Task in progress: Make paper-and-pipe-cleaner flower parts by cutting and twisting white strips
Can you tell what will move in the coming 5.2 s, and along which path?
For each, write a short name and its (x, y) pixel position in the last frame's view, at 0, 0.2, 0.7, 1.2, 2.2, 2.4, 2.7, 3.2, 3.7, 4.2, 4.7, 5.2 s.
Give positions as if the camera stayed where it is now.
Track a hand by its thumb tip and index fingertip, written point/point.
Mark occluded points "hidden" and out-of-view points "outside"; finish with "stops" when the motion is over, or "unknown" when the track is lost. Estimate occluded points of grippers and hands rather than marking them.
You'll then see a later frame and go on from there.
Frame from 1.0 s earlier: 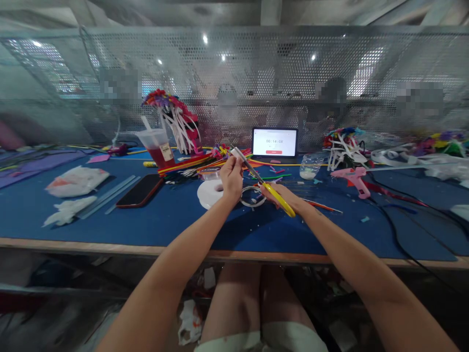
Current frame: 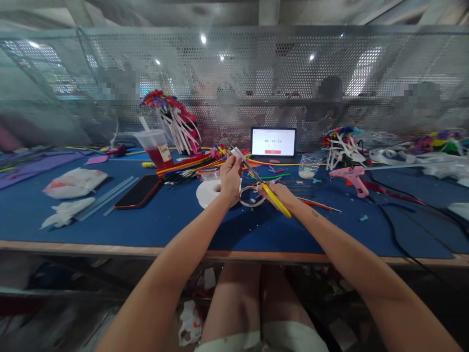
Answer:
left hand: (242, 156)/(242, 164) (241, 156)/(241, 165) (233, 152)/(236, 163) (233, 152)/(235, 164) (233, 151)/(236, 162) (233, 151)/(236, 163) (233, 151)/(236, 163) (233, 152)/(236, 163) (233, 152)/(235, 164) (234, 152)/(235, 164) stops

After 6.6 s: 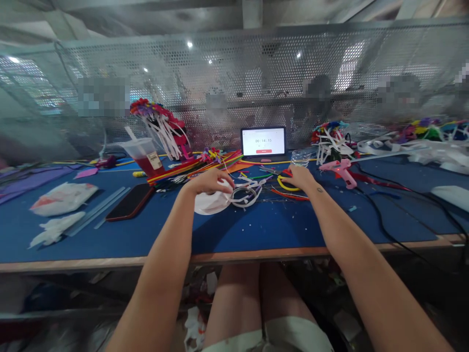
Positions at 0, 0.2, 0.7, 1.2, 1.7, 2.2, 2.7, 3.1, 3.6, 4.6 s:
white paper strip: (248, 186) (246, 186) (247, 182) (253, 174) (254, 164) (259, 164) (257, 189) (253, 176) (261, 181) (261, 175)
thin light-blue pipe cleaner: hidden hidden hidden hidden hidden hidden (267, 177) (267, 177) (267, 177) (277, 175)
left hand: (233, 190)/(236, 188) (233, 201)/(232, 199) (242, 187)/(241, 187) (237, 179)/(237, 181) (236, 164)/(238, 161) (249, 170)/(252, 175) (254, 201)/(253, 201) (249, 185)/(245, 188) (249, 171)/(245, 182) (246, 168)/(243, 176)
right hand: (284, 179)/(289, 172) (284, 178)/(286, 176) (265, 166)/(251, 186) (271, 168)/(272, 173) (269, 169)/(270, 174) (277, 161)/(275, 170) (294, 158)/(294, 165) (289, 163)/(289, 170) (286, 172)/(287, 176) (290, 178)/(288, 179)

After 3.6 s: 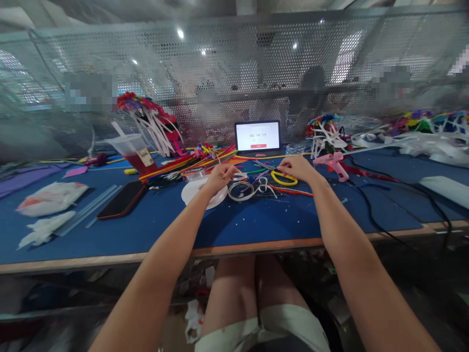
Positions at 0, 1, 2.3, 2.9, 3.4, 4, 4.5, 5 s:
white paper strip: (253, 176) (253, 170) (240, 186) stops
thin light-blue pipe cleaner: (261, 171) (269, 169) (246, 167) stops
left hand: (240, 166)/(237, 177) (238, 163)/(235, 171) (236, 158)/(237, 161) (239, 161)/(239, 165) (236, 158)/(234, 166) (240, 162)/(238, 161) (241, 163)/(237, 165) (241, 166)/(239, 168)
right hand: (278, 167)/(280, 170) (282, 172)/(281, 174) (257, 173)/(255, 178) (260, 166)/(260, 172) (255, 171)/(252, 172) (256, 170)/(257, 178) stops

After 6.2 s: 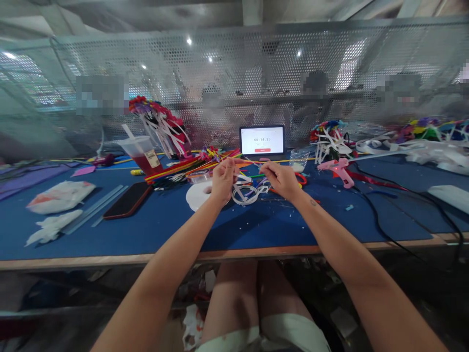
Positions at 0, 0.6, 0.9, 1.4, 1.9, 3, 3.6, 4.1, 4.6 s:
white paper strip: (247, 190) (248, 186) (247, 187) (248, 187) (248, 191) (250, 198) stops
thin light-blue pipe cleaner: (253, 162) (257, 163) (255, 164) (256, 167) (257, 170) stops
left hand: (233, 157)/(244, 166) (256, 173)/(250, 179) (253, 169)/(252, 172) (254, 172)/(253, 176) (256, 173)/(255, 178) (256, 174)/(256, 179) stops
right hand: (263, 171)/(260, 175) (264, 169)/(260, 170) (262, 170)/(260, 171) (261, 171)/(258, 173) (263, 168)/(260, 179) (261, 170)/(264, 186) (260, 168)/(267, 188) stops

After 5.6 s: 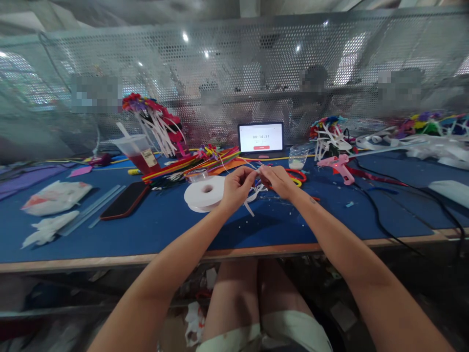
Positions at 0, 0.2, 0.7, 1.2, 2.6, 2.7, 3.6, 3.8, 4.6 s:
right hand: (261, 165)/(268, 184) (259, 166)/(267, 186) (258, 169)/(268, 186) (258, 173)/(276, 184) (260, 174)/(263, 169) (260, 174)/(263, 168) (259, 172)/(256, 167) (259, 172)/(256, 169) (259, 169)/(259, 171)

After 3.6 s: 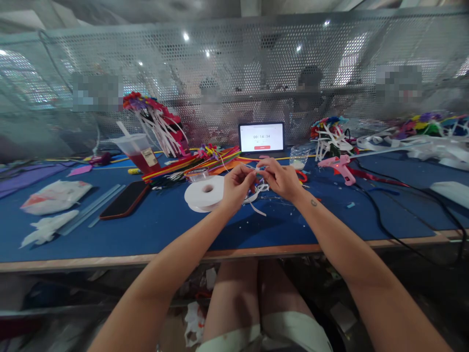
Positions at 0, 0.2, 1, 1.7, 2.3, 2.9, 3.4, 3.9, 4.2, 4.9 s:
white paper strip: (253, 199) (252, 199) (251, 200) (250, 198) (249, 198) (246, 198) (246, 195) (247, 192) (246, 184) (251, 189)
thin light-blue pipe cleaner: (258, 170) (258, 170) (258, 172) (258, 171) (259, 172) (257, 174) (257, 175) (257, 179) (257, 186) (258, 175)
left hand: (257, 173)/(254, 176) (258, 172)/(254, 176) (257, 172)/(255, 174) (258, 174)/(255, 175) (259, 175)/(256, 172) (260, 176)/(256, 177) (250, 176)/(255, 175) (248, 177)/(254, 179) (243, 172)/(250, 173) (244, 182)/(251, 174)
right hand: (260, 172)/(257, 167) (260, 172)/(257, 169) (260, 169)/(260, 171) (259, 170)/(262, 172) (258, 171)/(263, 174) (258, 173)/(261, 177) (258, 174)/(263, 177) (253, 183)/(259, 188) (252, 191)/(256, 193) (266, 179)/(260, 180)

